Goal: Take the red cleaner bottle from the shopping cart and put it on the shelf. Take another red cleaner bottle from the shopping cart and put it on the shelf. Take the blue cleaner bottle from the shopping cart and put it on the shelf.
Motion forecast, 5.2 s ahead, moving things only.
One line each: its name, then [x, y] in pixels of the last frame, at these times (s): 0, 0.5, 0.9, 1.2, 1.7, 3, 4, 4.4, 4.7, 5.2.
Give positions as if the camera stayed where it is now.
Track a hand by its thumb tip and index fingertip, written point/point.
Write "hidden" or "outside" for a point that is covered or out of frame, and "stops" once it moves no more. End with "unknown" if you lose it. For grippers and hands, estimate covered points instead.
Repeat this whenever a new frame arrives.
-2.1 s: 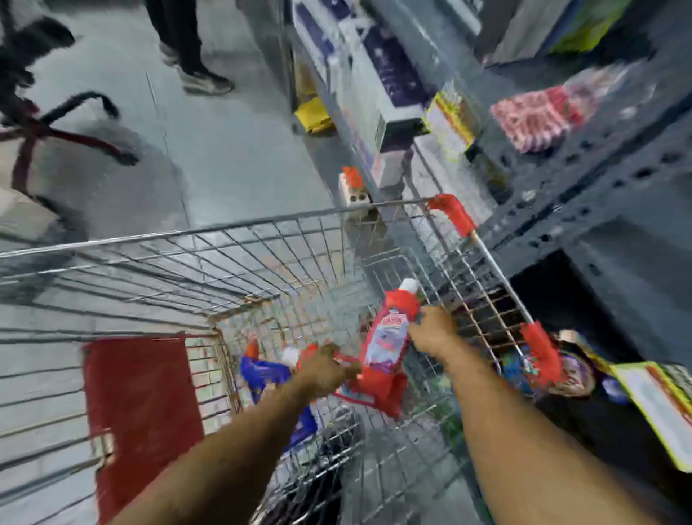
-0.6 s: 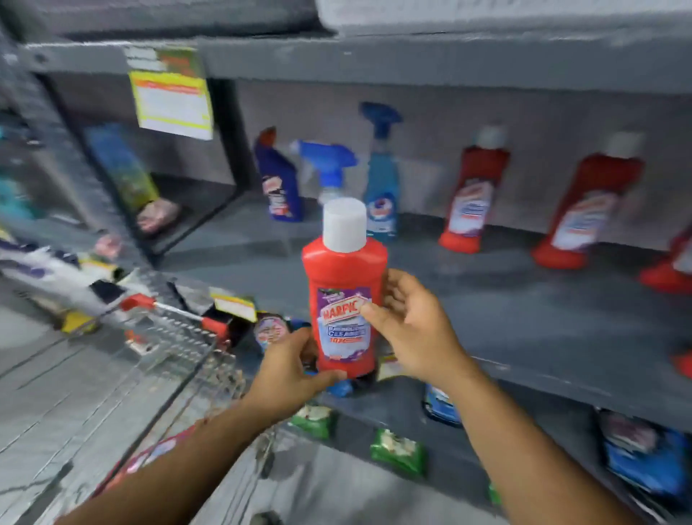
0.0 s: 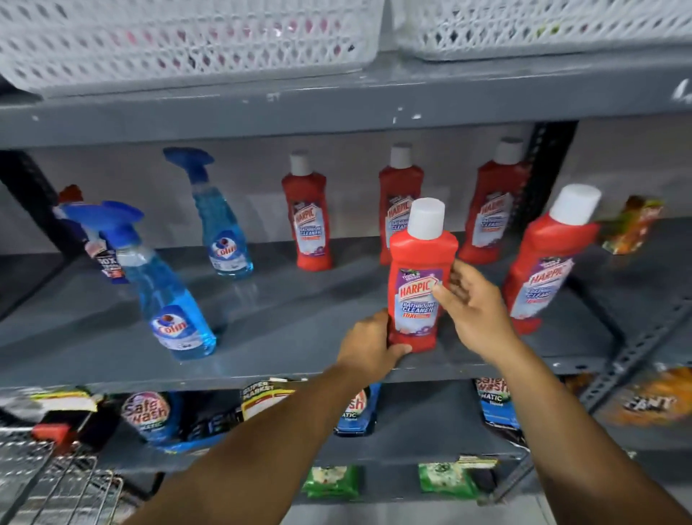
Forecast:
red Harpic cleaner bottle with white cap: [419, 284] [431, 294] stops
red Harpic cleaner bottle with white cap: outside outside outside outside outside outside [329, 289] [304, 305] stops
left hand: [410, 345]/[395, 314] [344, 372]/[330, 340] outside outside outside outside [308, 287]/[303, 266] outside outside outside
right hand: [432, 290]/[433, 264] [456, 325]/[462, 308] [138, 424]/[141, 418] outside outside outside [320, 344]/[340, 311] [200, 456]/[214, 437] outside outside

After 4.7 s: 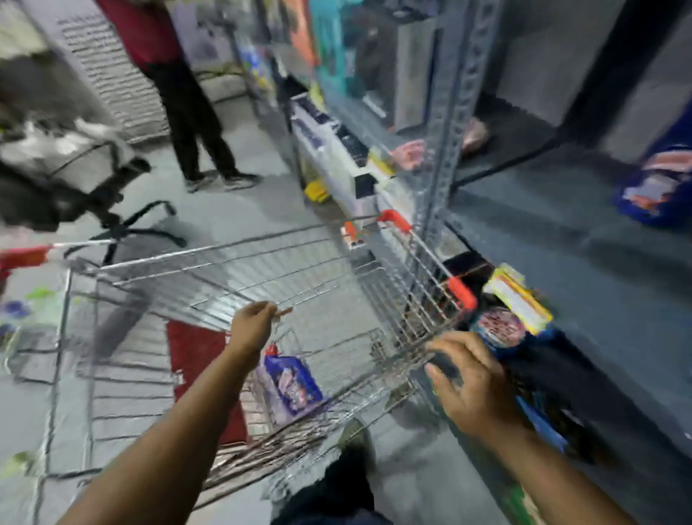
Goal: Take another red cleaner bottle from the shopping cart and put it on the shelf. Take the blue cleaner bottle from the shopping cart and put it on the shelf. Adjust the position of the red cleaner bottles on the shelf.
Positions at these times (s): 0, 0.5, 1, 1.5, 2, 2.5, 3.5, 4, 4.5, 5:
dark blue cleaner bottle with orange cap: [293, 383] [297, 393] [298, 398] [321, 334] [425, 281] [645, 281] [587, 238] [560, 231] stops
left hand: [280, 305]/[283, 313] [272, 347]/[270, 349] [284, 355]/[281, 358] [302, 301]/[294, 292] [425, 279]/[414, 234] outside [539, 245]/[581, 202] outside outside unknown
right hand: [432, 365]/[427, 347] [309, 386]/[315, 379] [295, 397]/[311, 374] [307, 353]/[326, 330] [388, 333]/[424, 302] [580, 312]/[644, 307] [552, 271]/[619, 255] outside outside unknown

